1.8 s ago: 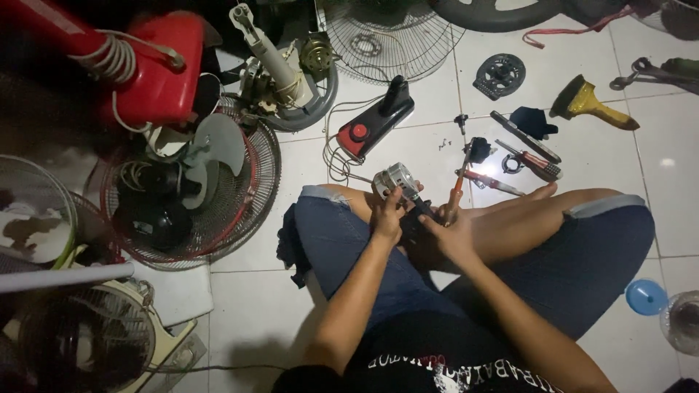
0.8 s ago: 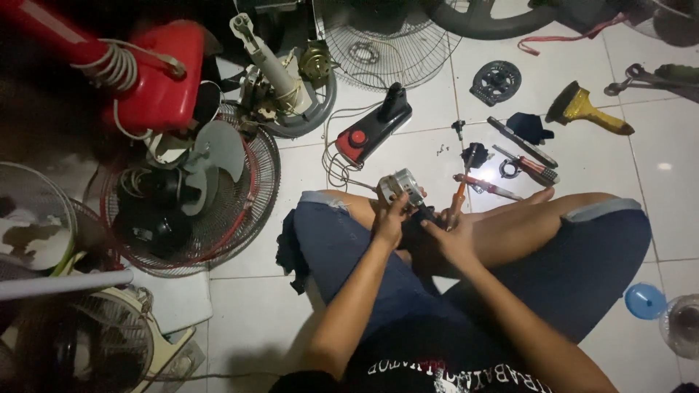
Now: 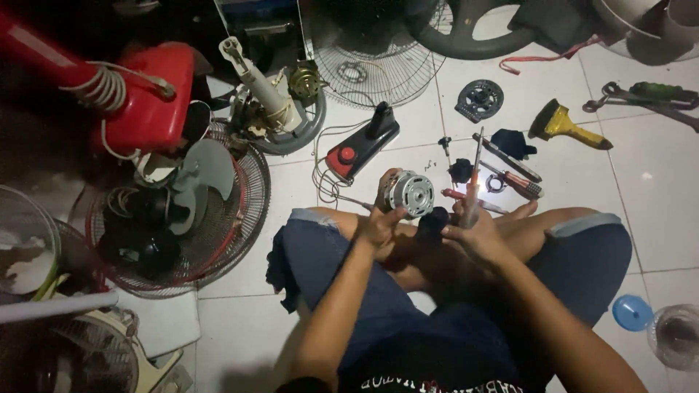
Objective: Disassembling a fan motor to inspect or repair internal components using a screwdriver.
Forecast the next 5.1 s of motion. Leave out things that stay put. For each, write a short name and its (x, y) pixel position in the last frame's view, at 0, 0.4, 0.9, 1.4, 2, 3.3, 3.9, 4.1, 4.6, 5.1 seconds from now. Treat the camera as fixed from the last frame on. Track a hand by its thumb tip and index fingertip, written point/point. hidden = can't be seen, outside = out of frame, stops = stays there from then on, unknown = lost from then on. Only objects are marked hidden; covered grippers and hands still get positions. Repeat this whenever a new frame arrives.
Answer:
silver fan motor with black bracket: (411, 193) (416, 183) (412, 185) (412, 191) (424, 182) (419, 186) (414, 183) (408, 157) (428, 115) (433, 117)
orange-handled screwdriver: (473, 188) (473, 178) (482, 171) (497, 173) (520, 170) (506, 167) (505, 164) (519, 166) (507, 164) (495, 166)
left hand: (411, 207)/(402, 174) (401, 178)/(407, 165) (404, 176)/(402, 164) (393, 176)/(405, 170) (414, 198)/(413, 165) (424, 191)/(416, 184) (419, 178)/(399, 179) (422, 149)/(396, 154) (442, 105)/(410, 120) (447, 113)/(418, 118)
right hand: (433, 235)/(448, 215) (441, 214)/(459, 199) (444, 200)/(460, 201) (449, 204)/(467, 197) (468, 194)/(491, 191) (455, 196)/(478, 192) (456, 188)/(478, 188) (467, 186)/(488, 190) (466, 190)/(481, 185) (458, 195)/(476, 192)

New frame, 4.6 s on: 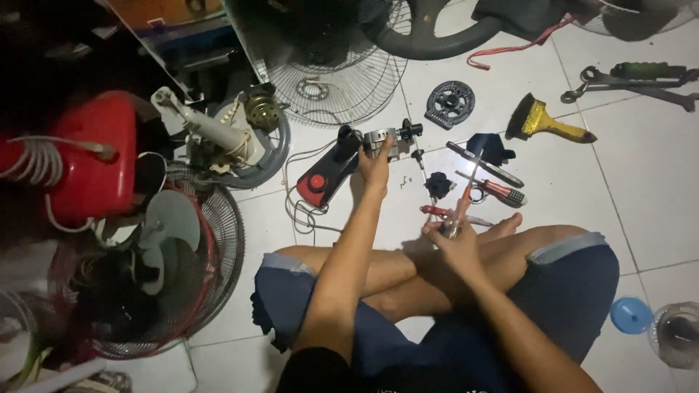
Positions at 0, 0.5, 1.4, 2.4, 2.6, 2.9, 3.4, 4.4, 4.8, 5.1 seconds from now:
orange-handled screwdriver: (465, 196) (455, 197) (449, 198) (429, 208) (410, 218) (397, 227) (408, 205) (470, 137) (478, 136) (476, 137)
left hand: (391, 135)/(363, 146) (400, 138)/(373, 142) (395, 122)/(379, 137) (351, 201)/(351, 199) (345, 200)/(345, 199) (345, 196)/(347, 206) (342, 178)/(324, 164) (438, 204)/(433, 198) (441, 190)/(429, 160) (445, 184)/(429, 165)
right hand: (424, 230)/(441, 219) (418, 233)/(438, 226) (417, 238)/(434, 228) (414, 233)/(423, 232) (407, 242)/(420, 238) (410, 245)/(420, 235) (432, 216)/(437, 214) (471, 170)/(484, 169) (476, 167)/(490, 166) (475, 168)/(489, 166)

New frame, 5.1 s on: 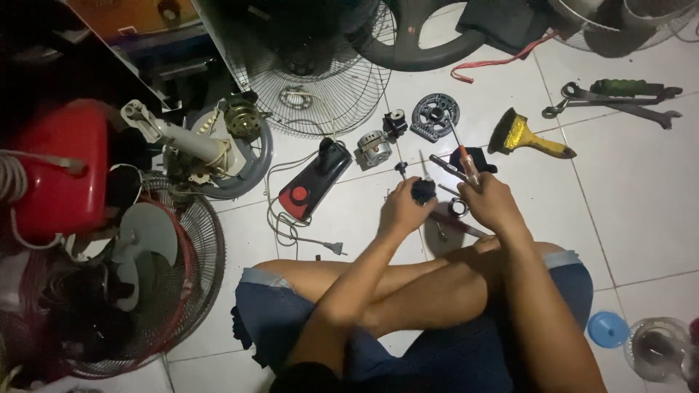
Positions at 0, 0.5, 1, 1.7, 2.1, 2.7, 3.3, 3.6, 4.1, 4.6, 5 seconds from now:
silver fan motor with black bracket: (374, 148) (374, 148) (374, 148) (374, 144) (373, 139) (380, 150) (371, 162) (359, 265) (328, 360) (277, 367) (284, 361)
orange-handled screwdriver: (464, 156) (446, 154) (442, 158) (479, 131) (492, 131) (493, 129) (516, 128) (543, 164) (510, 243) (471, 247) (468, 245)
black plastic gearbox housing: (423, 190) (415, 189) (417, 189) (448, 165) (456, 161) (457, 163) (474, 162) (499, 175) (473, 249) (444, 249) (442, 245)
left hand: (432, 203)/(416, 182) (406, 190)/(416, 182) (409, 194)/(416, 183) (385, 149)/(361, 150) (385, 127)/(362, 138) (396, 152)/(375, 142) (392, 186)/(359, 150) (380, 293)/(350, 245) (340, 391)/(317, 341) outside/(269, 345) (252, 369)/(288, 347)
right hand: (463, 189)/(477, 186) (431, 200)/(443, 182) (432, 209)/(439, 188) (444, 176)/(458, 168) (457, 162)/(467, 161) (460, 164)/(468, 161) (486, 166)/(489, 159) (498, 201)/(508, 186) (483, 286)/(490, 264) (449, 291)/(455, 270) (446, 286)/(448, 269)

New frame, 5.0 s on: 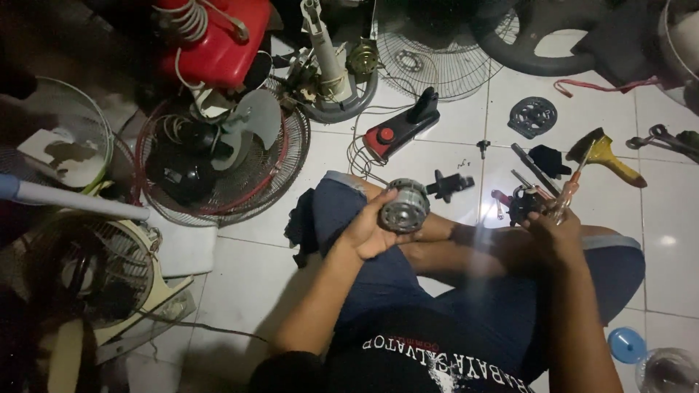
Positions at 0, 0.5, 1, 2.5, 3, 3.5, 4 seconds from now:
silver fan motor with black bracket: (405, 207) (414, 212) (428, 228) (409, 197) (400, 213) (411, 215) (417, 218)
orange-handled screwdriver: (571, 186) (569, 187) (556, 179) (508, 225) (502, 235) (468, 188) (464, 192)
black plastic gearbox housing: (524, 206) (525, 207) (511, 207) (467, 246) (460, 254) (424, 213) (430, 216)
left hand: (392, 193)/(417, 194) (401, 189)/(429, 197) (421, 191)/(442, 218) (379, 202)/(410, 185) (377, 193)/(407, 195) (395, 201)/(419, 206) (400, 201)/(417, 208)
right hand: (538, 217)/(540, 208) (534, 218)/(542, 207) (525, 208)/(531, 201) (479, 262)/(483, 251) (455, 264)/(471, 257) (418, 232)/(451, 193) (427, 232)/(459, 185)

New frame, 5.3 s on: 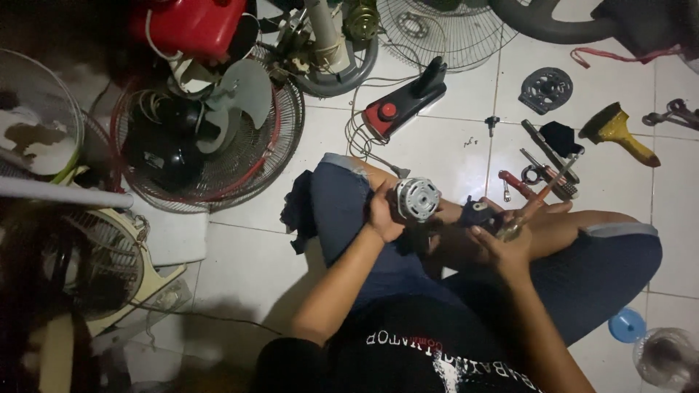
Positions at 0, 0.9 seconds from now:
orange-handled screwdriver: (535, 203) (488, 214)
black plastic gearbox housing: (478, 216) (459, 234)
right hand: (471, 230)/(502, 225) (466, 243)/(471, 233)

